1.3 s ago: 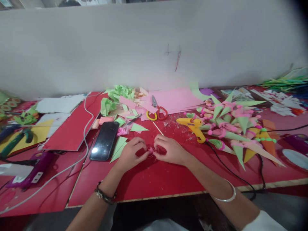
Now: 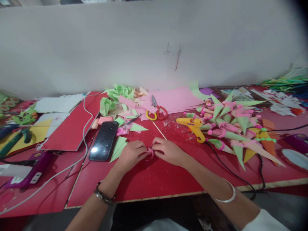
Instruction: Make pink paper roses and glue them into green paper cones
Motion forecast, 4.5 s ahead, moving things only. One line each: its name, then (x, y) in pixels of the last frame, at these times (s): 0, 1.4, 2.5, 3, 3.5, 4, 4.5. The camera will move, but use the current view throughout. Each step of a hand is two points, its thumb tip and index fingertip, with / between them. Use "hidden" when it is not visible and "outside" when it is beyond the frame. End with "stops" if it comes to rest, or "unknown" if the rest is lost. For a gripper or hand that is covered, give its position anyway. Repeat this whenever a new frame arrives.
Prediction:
green paper cone: (138, 128) (140, 128) (153, 133) (152, 131) (152, 133) (155, 131) (152, 142)
left hand: (149, 152)/(147, 154) (134, 129)/(139, 128) (153, 143)/(150, 141) (139, 135)/(142, 130) (146, 132)/(150, 131) (148, 136)/(149, 136) (150, 144)/(150, 143)
right hand: (155, 151)/(152, 154) (158, 144)/(158, 148) (154, 147)/(152, 140) (165, 142)/(164, 138) (178, 150)/(176, 151) (172, 144)/(171, 131) (159, 152)/(153, 145)

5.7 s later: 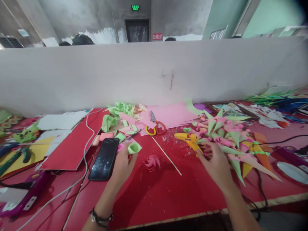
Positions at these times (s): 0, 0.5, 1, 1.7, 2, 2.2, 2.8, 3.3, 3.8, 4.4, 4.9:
green paper cone: (134, 148) (102, 132) (104, 131) (122, 137) (124, 140) (127, 145) (127, 145) (136, 137) (145, 145) (146, 145) (144, 143)
yellow hot glue gun: (190, 140) (191, 136) (193, 121) (174, 135) (173, 137) (174, 136) (173, 136) (177, 133) (173, 138) stops
left hand: (134, 151)/(135, 148) (114, 130)/(112, 134) (111, 130)/(110, 131) (123, 141)/(120, 137) (125, 146)/(123, 143) (129, 157)/(127, 150) (121, 154)/(122, 154) (138, 142)/(136, 142) (144, 147)/(145, 144) (140, 144)/(143, 141) (140, 143)/(140, 141)
right hand: (198, 150)/(201, 145) (196, 145)/(195, 140) (191, 128)/(194, 127) (171, 143)/(177, 140) (170, 145)/(176, 142) (170, 145)/(177, 142) (170, 144)/(176, 140) (171, 144)/(177, 139) (169, 149)/(175, 146) (170, 151)/(173, 147) (174, 148)/(176, 146)

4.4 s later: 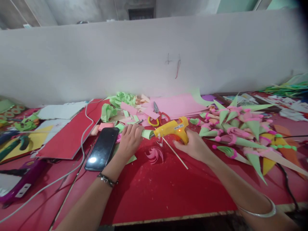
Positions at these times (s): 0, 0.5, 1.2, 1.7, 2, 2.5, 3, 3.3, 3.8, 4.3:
yellow hot glue gun: (174, 128) (175, 127) (176, 127) (175, 128) (174, 128) (173, 129) (174, 128) (176, 127) (175, 125) (180, 120)
left hand: (140, 133)/(143, 130) (140, 133)/(140, 130) (141, 134)/(139, 133) (140, 136)/(137, 135) (140, 136)/(138, 134) (140, 137)/(140, 137) (142, 139)/(141, 140) (142, 139)/(143, 140) (143, 136)/(143, 132) (136, 142)/(141, 135)
right hand: (174, 141)/(177, 138) (178, 138)/(181, 136) (176, 137)/(180, 133) (181, 137)/(180, 132) (175, 138)/(178, 132) (180, 138)/(177, 133) (180, 137)/(178, 128) (174, 137)/(177, 127) (173, 138)/(176, 133) (175, 133)/(181, 130)

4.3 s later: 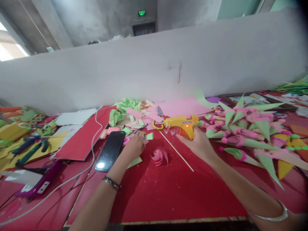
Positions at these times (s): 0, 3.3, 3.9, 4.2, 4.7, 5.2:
yellow hot glue gun: (183, 123) (177, 126) (182, 123) (176, 128) (176, 129) (179, 130)
long translucent glue stick: hidden hidden (109, 96) (81, 132) (91, 154) (98, 27)
left hand: (142, 144)/(146, 137) (117, 116)/(114, 115) (102, 88)/(113, 95) (127, 128)/(134, 128) (150, 135)/(153, 136) (174, 108)/(166, 119)
right hand: (179, 135)/(185, 132) (177, 136)/(180, 131) (183, 129)/(181, 130) (186, 133)/(183, 124) (186, 135)/(185, 129) (186, 134)/(186, 131)

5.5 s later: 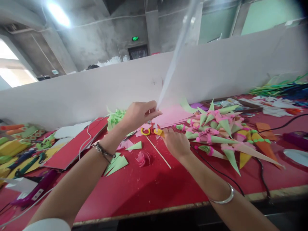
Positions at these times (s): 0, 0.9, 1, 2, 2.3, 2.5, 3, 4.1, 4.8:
yellow hot glue gun: (159, 133) (159, 131) (159, 131) (159, 134) (161, 130) (162, 129) (164, 126) (152, 138) (155, 135)
long translucent glue stick: (177, 51) (143, 49) (164, 58) (203, 109) (211, 123) (204, 116) (197, 124) (173, 121) (181, 122)
left hand: (162, 112)/(153, 115) (158, 105)/(154, 111) (163, 111)/(161, 115) (164, 126)/(161, 126) (139, 140)/(139, 134) (140, 152)/(138, 147) (133, 146)/(134, 141) (133, 144)/(134, 144) (132, 143)/(132, 143)
right hand: (163, 136)/(166, 132) (163, 136)/(165, 132) (163, 135)/(166, 132) (159, 136)/(162, 133) (163, 133)/(165, 132) (161, 134)/(166, 133) (160, 136)/(169, 135) (153, 148)/(157, 145) (160, 144)/(162, 143)

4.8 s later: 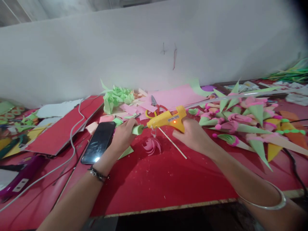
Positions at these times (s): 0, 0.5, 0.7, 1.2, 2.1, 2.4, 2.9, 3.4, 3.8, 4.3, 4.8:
pink paper rose: (152, 146) (152, 146) (152, 146) (152, 146) (152, 146) (149, 145) (155, 138) (152, 135) (149, 131) (147, 130) (151, 130)
green paper cone: (138, 130) (139, 129) (139, 128) (134, 124) (134, 126) (135, 127) (139, 130) (137, 131) hidden hidden hidden
yellow hot glue gun: (169, 119) (170, 117) (172, 115) (187, 115) (189, 117) stops
long translucent glue stick: (236, 99) (247, 100) (251, 107) (271, 88) (277, 113) stops
left hand: (136, 127)/(136, 127) (139, 129)/(138, 128) (139, 129)/(137, 127) (136, 127)/(132, 123) (139, 129)/(135, 118) (139, 129)/(136, 119) (142, 133)/(138, 133) (140, 132)/(139, 120) (139, 125)/(152, 123) (148, 131)/(150, 123) (147, 129)/(152, 126)
right hand: (175, 130)/(176, 129) (175, 127)/(173, 121) (171, 124)/(175, 114) (189, 122)/(191, 122) (150, 158)/(141, 139) (146, 150)/(142, 144) (152, 138)/(150, 138) (155, 132)/(152, 130) (155, 133)/(151, 133) (156, 135)/(149, 136) (150, 142)/(144, 125)

